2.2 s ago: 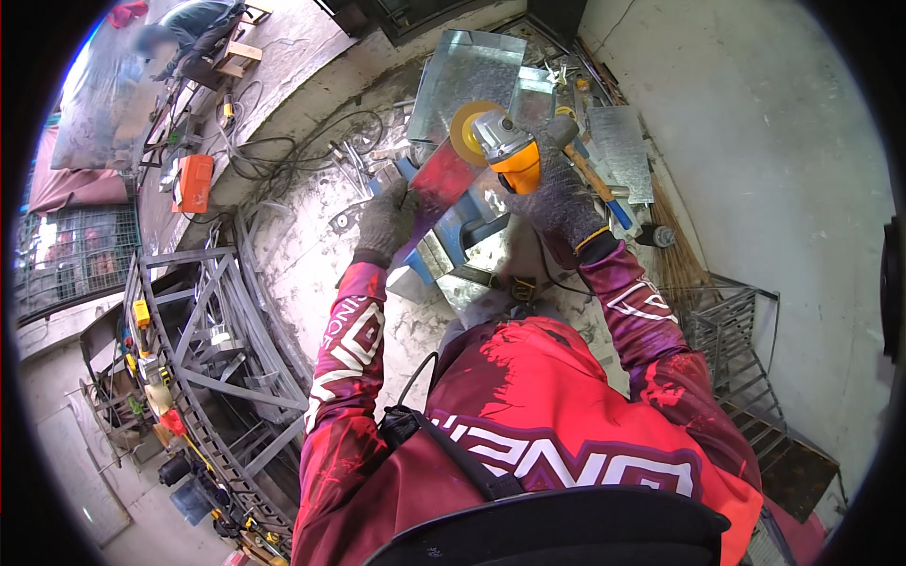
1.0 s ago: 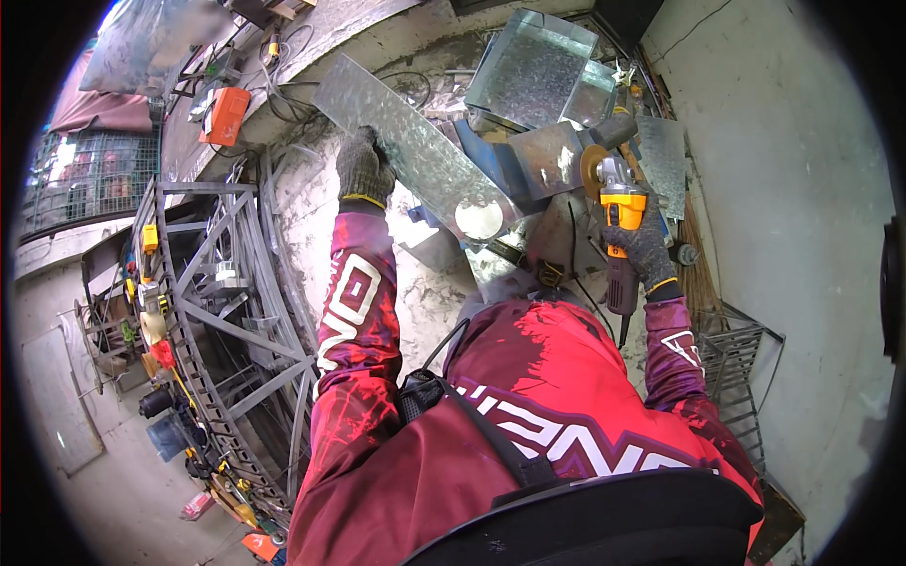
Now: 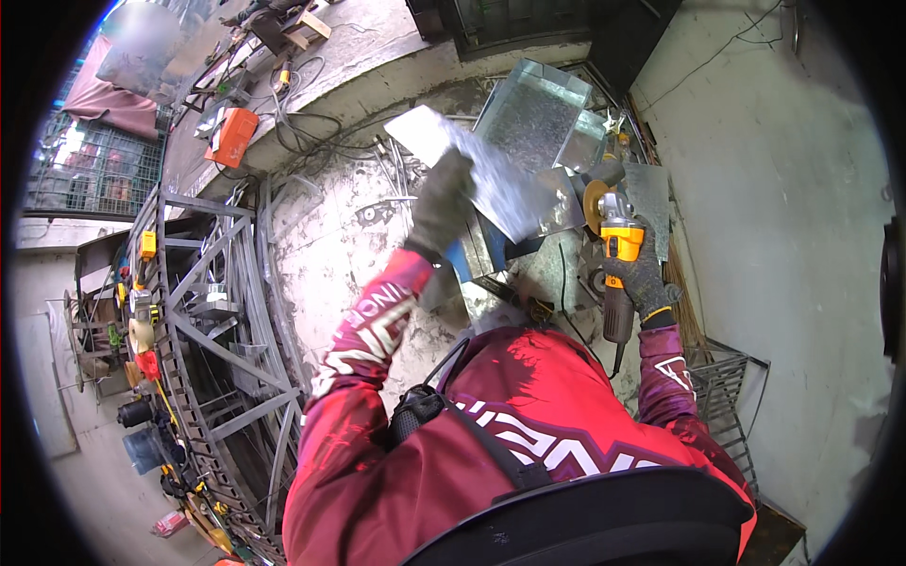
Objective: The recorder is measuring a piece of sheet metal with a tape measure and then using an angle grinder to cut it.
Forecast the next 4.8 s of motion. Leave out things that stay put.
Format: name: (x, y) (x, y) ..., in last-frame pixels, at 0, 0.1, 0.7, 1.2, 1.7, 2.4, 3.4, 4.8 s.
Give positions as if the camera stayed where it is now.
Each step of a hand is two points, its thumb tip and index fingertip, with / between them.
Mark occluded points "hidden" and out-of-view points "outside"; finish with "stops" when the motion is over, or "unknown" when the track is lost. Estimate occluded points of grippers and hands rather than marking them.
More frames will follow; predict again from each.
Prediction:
orange and gray angle grinder: (620, 256) (625, 254) (633, 258) (630, 250) (616, 249) (623, 263) (587, 227) (577, 288)
long galvanized sheet metal strip: (471, 170) (486, 212) (488, 233) (501, 231) (501, 236) (459, 233) (464, 220) (427, 160)
left hand: (463, 184)/(470, 169) (479, 235)/(484, 221) (491, 253)/(475, 221) (495, 227)/(479, 201) (497, 230)/(473, 196) (451, 180)/(418, 145) (442, 156)/(426, 155) (362, 110)/(361, 115)
right hand: (603, 264)/(629, 219) (607, 263)/(633, 218) (619, 264)/(637, 220) (613, 260)/(633, 210) (602, 260)/(617, 208) (605, 270)/(629, 225) (575, 240)/(597, 188) (564, 302)/(586, 247)

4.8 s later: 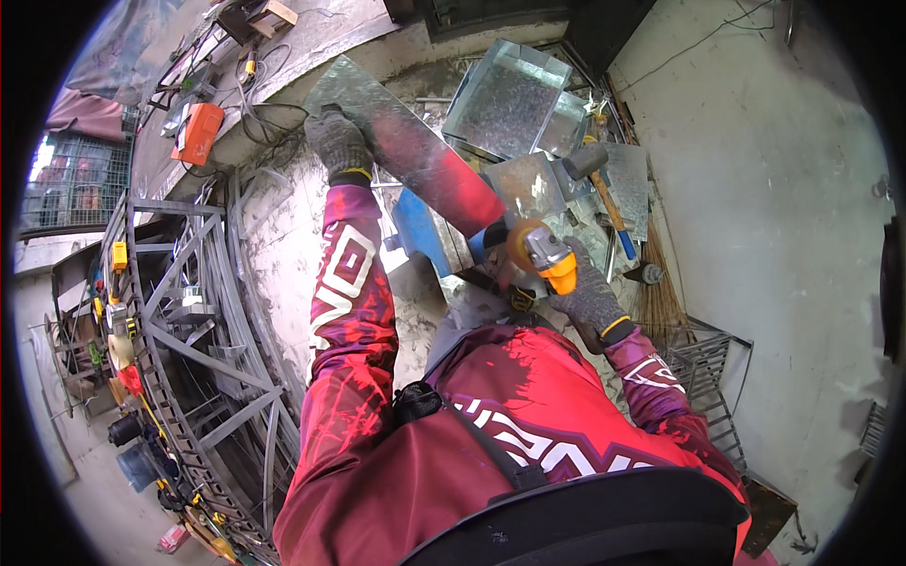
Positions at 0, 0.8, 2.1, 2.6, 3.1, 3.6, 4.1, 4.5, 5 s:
orange and gray angle grinder: (563, 280) (584, 247) (536, 190) (489, 145) (481, 151) (472, 157) (495, 187) (516, 200) (532, 202)
long galvanized sheet metal strip: (408, 147) (369, 199) (378, 160) (382, 160) (385, 163) (391, 171) (376, 175) (372, 193) (377, 195)
left hand: (338, 96)/(338, 101) (268, 172)/(294, 170) (282, 139)/(289, 144) (327, 135)/(332, 134) (338, 147)/(343, 141) (338, 157)/(337, 137) (307, 187)/(304, 168) (284, 214)/(277, 199) (277, 218)/(275, 201)
right hand: (551, 295)/(573, 239) (570, 261)/(585, 205) (518, 215)/(541, 130) (473, 174)/(489, 92) unknown

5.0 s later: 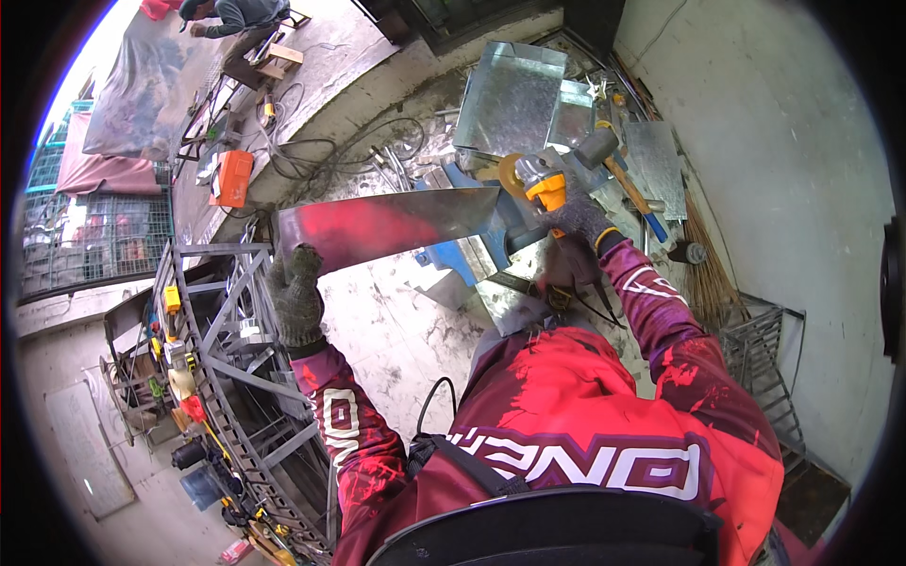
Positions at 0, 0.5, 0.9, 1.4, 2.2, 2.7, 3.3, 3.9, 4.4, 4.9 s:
orange and gray angle grinder: (552, 201) (591, 217) (588, 214) (541, 264) (526, 281) (532, 248) (538, 206) (544, 187) (613, 193) (676, 250)
long galvanized sheet metal strip: (394, 222) (370, 267) (403, 213) (429, 228) (441, 232) (434, 262) (429, 285) (432, 295) (360, 252) (444, 232)
left hand: (305, 258)/(301, 243) (346, 291)/(344, 280) (376, 270)/(386, 245) (409, 284)/(417, 265) (415, 300)/(425, 275) (400, 341)/(414, 309) (398, 370)/(408, 339) (403, 380)/(409, 351) (317, 327)/(318, 320) (389, 285)/(382, 276)
right hand: (540, 217)/(557, 169) (578, 233)/(586, 177) (577, 233)/(583, 161) (537, 292)/(517, 211) (526, 313)/(504, 234) (532, 272)/(516, 207) (536, 236)/(526, 176) (544, 214)/(536, 155) (619, 187)/(603, 179) (688, 242)/(666, 230)

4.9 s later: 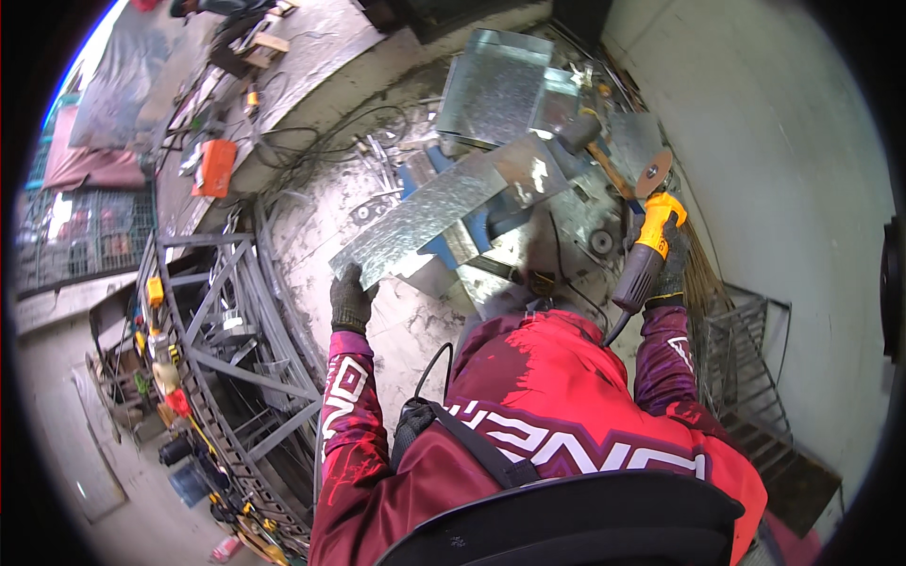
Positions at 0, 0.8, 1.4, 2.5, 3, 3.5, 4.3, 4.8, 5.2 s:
orange and gray angle grinder: (655, 231) (683, 245) (686, 245) hidden (689, 287) (668, 241) (599, 172) (601, 179) (600, 182)
long galvanized sheet metal strip: (422, 218) (434, 203) (443, 193) stops
left hand: (367, 272)/(360, 263) (368, 258)/(350, 260) (612, 371)/(613, 356) (601, 380)/(605, 345) (624, 336)/(631, 312) (650, 289)/(636, 261) (598, 215)/(569, 199) (589, 221)/(573, 204) (530, 341)/(528, 334)
right hand: (667, 223)/(645, 212) (705, 241)/(685, 231) (700, 242)/(677, 230) unknown

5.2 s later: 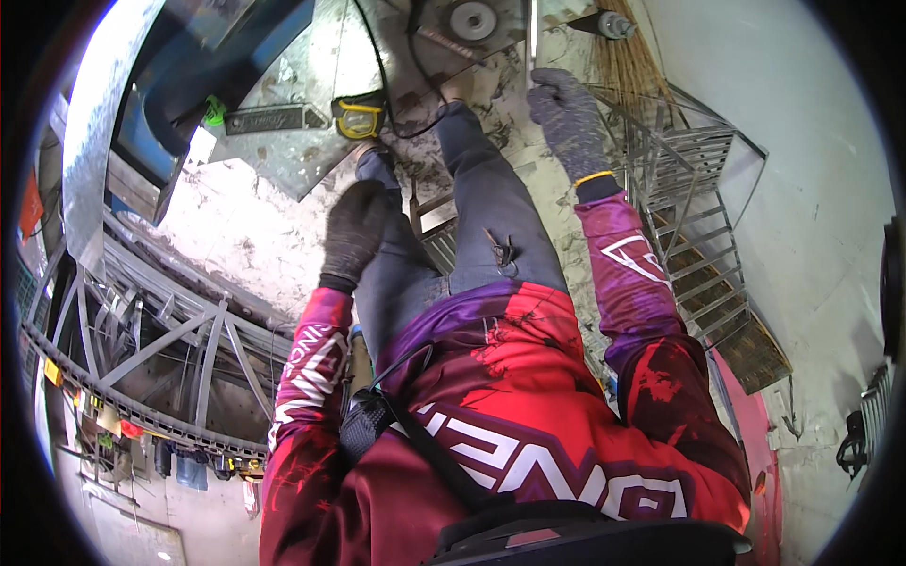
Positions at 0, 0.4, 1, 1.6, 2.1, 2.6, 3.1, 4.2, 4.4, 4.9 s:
long galvanized sheet metal strip: (99, 106) (99, 106) (99, 106) (99, 106) (77, 121) (192, 268) (341, 210) (409, 183) (407, 183) (400, 181)
left hand: (381, 201)/(378, 187) (348, 219)/(336, 212) (348, 195)/(335, 193) (228, 193)/(218, 169) (75, 194)/(75, 170) (168, 292)/(147, 274) (276, 294)/(259, 272) (342, 236)/(346, 235) (342, 236)/(340, 227) (323, 204)/(285, 198)
right hand: (531, 92)/(530, 76) (467, 50)/(468, 33) (389, 116)/(376, 112) (454, 168)/(448, 159) (444, 164)/(438, 156) (464, 148)/(456, 126) (513, 132)/(516, 98) (513, 150)/(513, 132) (517, 153)/(517, 129) (478, 135)/(485, 91)

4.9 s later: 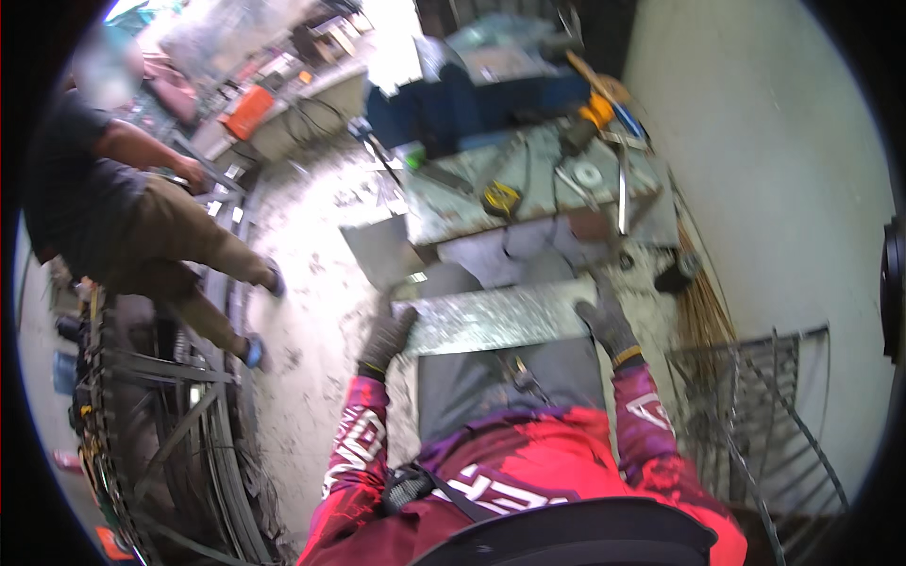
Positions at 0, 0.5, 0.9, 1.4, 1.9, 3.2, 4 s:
long galvanized sheet metal strip: (494, 318) (515, 305) (514, 310) (524, 300) (525, 310) (496, 316) (481, 332)
left hand: (414, 310)/(390, 283) (441, 309)/(415, 284) (504, 354)/(499, 292) (508, 343)/(501, 290) (469, 346)/(434, 297) (402, 311)/(380, 282) (509, 344)/(500, 295)
right hand: (575, 305)/(588, 269) (594, 337)/(599, 317) (583, 347)/(600, 348) (602, 349)/(614, 350) (527, 308)/(526, 274) (540, 290)/(538, 268) (542, 279)/(538, 243)

